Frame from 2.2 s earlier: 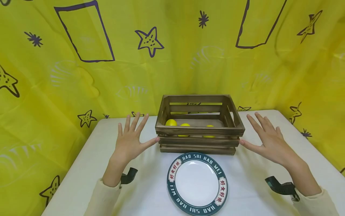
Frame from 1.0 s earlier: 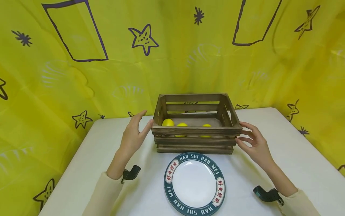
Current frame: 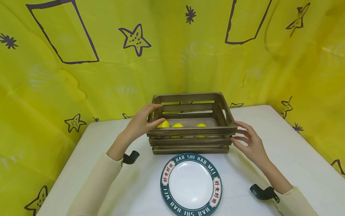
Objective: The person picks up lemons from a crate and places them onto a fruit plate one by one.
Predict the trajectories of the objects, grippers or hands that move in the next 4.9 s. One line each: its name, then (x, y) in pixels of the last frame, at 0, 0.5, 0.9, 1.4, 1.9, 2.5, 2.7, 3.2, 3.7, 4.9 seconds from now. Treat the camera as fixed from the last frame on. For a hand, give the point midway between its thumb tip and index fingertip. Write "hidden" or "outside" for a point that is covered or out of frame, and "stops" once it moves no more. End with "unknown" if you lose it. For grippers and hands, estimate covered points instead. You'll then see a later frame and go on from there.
left hand: (166, 113) (172, 112) (172, 109) (180, 105) (189, 100) (195, 96) (198, 96) (204, 99) (212, 109) (208, 126)

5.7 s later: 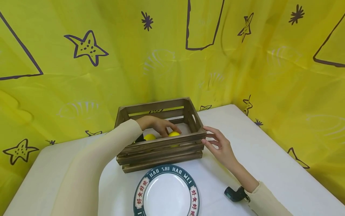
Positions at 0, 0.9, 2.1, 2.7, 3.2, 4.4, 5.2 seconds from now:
yellow lemon: (174, 137) (170, 137) (170, 137) (171, 131) (173, 126) (175, 115) (174, 105)
left hand: (177, 136) (174, 137) (173, 135) (176, 129) (178, 124) (179, 113) (177, 104)

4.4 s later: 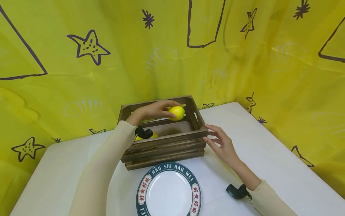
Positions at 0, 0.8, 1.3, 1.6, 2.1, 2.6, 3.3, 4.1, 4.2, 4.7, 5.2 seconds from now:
yellow lemon: (176, 113) (175, 103) (180, 106) (180, 114) (181, 129) (184, 152) (182, 177) (185, 209) stops
left hand: (181, 112) (179, 103) (185, 106) (185, 114) (185, 131) (188, 153) (188, 180) (192, 211) (192, 211) (192, 213) (195, 208)

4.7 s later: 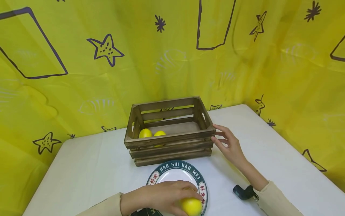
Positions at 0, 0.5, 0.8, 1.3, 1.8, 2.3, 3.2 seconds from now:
left hand: (199, 209) (201, 204) (199, 198) (190, 175) (181, 149) (168, 122) (163, 126)

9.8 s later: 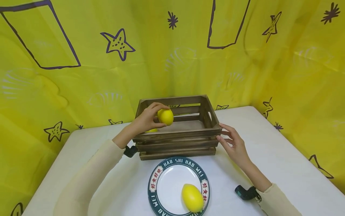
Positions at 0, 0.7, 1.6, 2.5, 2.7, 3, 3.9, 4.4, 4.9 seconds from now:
yellow lemon: (165, 116) (162, 111) (173, 132) (184, 167) (185, 171) (186, 174) (187, 176) (186, 172) (186, 172)
left hand: (170, 118) (164, 112) (174, 132) (187, 165) (188, 169) (190, 173) (186, 170) (180, 164) (174, 161)

